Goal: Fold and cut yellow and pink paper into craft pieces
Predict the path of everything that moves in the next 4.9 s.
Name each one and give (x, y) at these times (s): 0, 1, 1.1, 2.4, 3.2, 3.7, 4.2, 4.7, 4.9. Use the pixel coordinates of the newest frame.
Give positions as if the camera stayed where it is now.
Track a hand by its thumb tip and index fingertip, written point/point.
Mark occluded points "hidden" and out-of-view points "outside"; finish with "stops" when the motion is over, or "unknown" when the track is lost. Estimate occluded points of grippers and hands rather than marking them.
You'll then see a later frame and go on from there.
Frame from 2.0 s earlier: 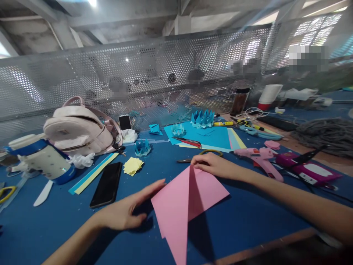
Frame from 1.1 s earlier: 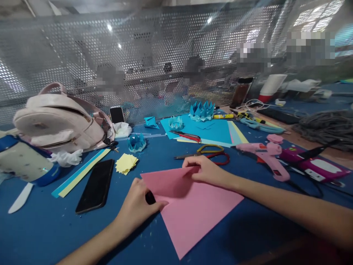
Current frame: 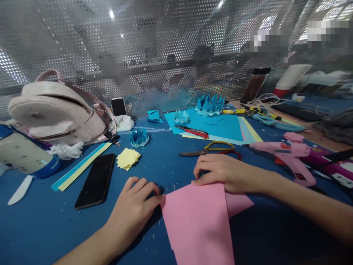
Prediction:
pink paper sheet: (200, 221) (193, 211) (190, 207) (184, 206) (182, 211) (182, 215) (183, 197) (186, 203) (186, 201)
left hand: (158, 195)/(166, 199) (143, 210)/(156, 209) (146, 216)/(159, 212) (146, 211)/(159, 202) (140, 202)/(156, 195) (140, 206)/(161, 192) (152, 185)/(155, 181) (155, 192)/(156, 191) (158, 194)/(155, 194)
right hand: (204, 179)/(194, 187) (205, 227)/(174, 226) (204, 225)/(173, 220) (191, 179)/(170, 180) (199, 204)/(176, 200) (196, 211)/(173, 206) (176, 171)/(177, 171) (189, 182)/(192, 186) (189, 185)/(191, 185)

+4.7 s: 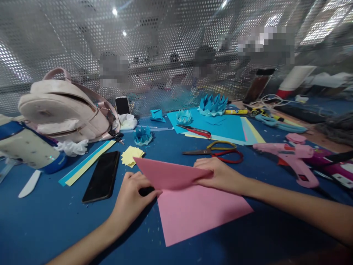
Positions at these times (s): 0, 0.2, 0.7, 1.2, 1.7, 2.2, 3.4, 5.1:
pink paper sheet: (190, 199) (191, 198) (190, 198) (179, 203) (164, 214) (162, 220) (157, 221) (163, 219)
left hand: (160, 189)/(161, 187) (163, 190)/(160, 190) (163, 191)/(160, 191) (154, 181)/(156, 190) (146, 193)/(147, 199) (135, 213)/(149, 205) outside/(152, 222) (148, 263)/(155, 223)
right hand: (193, 180)/(196, 183) (194, 182)/(195, 182) (192, 183)/(185, 168) (187, 181)/(182, 149) (191, 250)/(159, 216) (191, 260)/(157, 223) (170, 252)/(143, 213) unknown

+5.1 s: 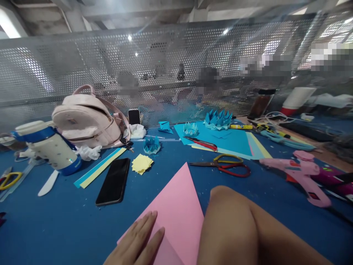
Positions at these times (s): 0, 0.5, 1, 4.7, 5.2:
left hand: outside/(166, 227) outside/(166, 228) (155, 260)/(164, 230) unknown

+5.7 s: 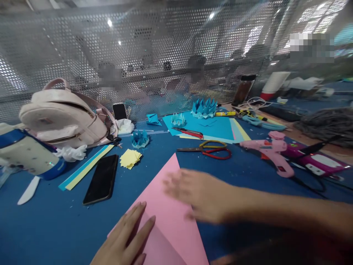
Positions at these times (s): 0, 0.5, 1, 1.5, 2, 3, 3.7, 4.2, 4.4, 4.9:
pink paper sheet: (164, 225) (165, 230) (182, 222) (194, 224) (197, 227) (194, 223) (199, 196) (199, 194) (198, 192) (195, 187)
left hand: (135, 238)/(154, 217) (136, 244)/(155, 219) (154, 260)/(158, 215) (158, 236)/(169, 220) (157, 237)/(170, 225) (165, 167)/(165, 164) (159, 124)/(160, 127) (162, 126)/(161, 129) (163, 124)/(162, 126) (166, 129)/(165, 129)
right hand: (183, 221)/(164, 193) outside (224, 226)/(207, 225) (212, 191)/(206, 187) (210, 204)/(204, 186) (205, 199)/(198, 183) (190, 163)/(189, 166) (190, 164)/(188, 167) (190, 159)/(190, 164) (192, 154)/(193, 161)

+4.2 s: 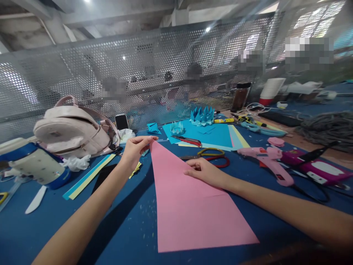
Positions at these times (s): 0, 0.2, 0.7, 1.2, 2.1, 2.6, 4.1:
pink paper sheet: (190, 202) (190, 201) (188, 195) (187, 186) (187, 182) (187, 180) (171, 181)
left hand: (155, 137)/(155, 139) (156, 136)/(156, 136) (159, 140)/(159, 139) (166, 149)/(163, 151) (167, 146)/(165, 148) (167, 147)/(166, 147) (151, 178)/(148, 181)
right hand: (183, 173)/(182, 175) (183, 167)/(185, 173) (185, 163)/(188, 170) (188, 156)/(186, 161) (188, 163)/(185, 156) (187, 162)/(185, 156) (192, 172)/(192, 171)

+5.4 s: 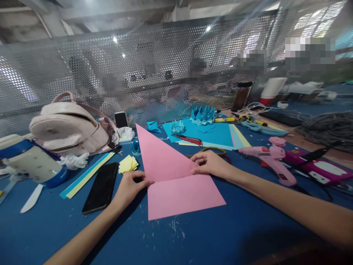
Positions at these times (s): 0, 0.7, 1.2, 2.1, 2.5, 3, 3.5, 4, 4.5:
pink paper sheet: (174, 180) (171, 179) (172, 185) (174, 205) (173, 207) (164, 211) (170, 205) (173, 200) (174, 193)
left hand: (153, 180)/(148, 186) (151, 179)/(149, 183) (148, 180)/(152, 180) (133, 198)/(154, 192) (132, 202)/(156, 192) (174, 170)/(177, 168) (177, 164)/(178, 174) (154, 181)/(155, 188) (144, 179)/(147, 184)
right hand: (191, 173)/(189, 166) (193, 169)/(194, 169) (195, 170)/(196, 174) (201, 173)/(207, 173) (198, 175)/(199, 173) (185, 163)/(185, 165) (184, 159)/(186, 161) (185, 154)/(187, 157) (187, 149)/(189, 153)

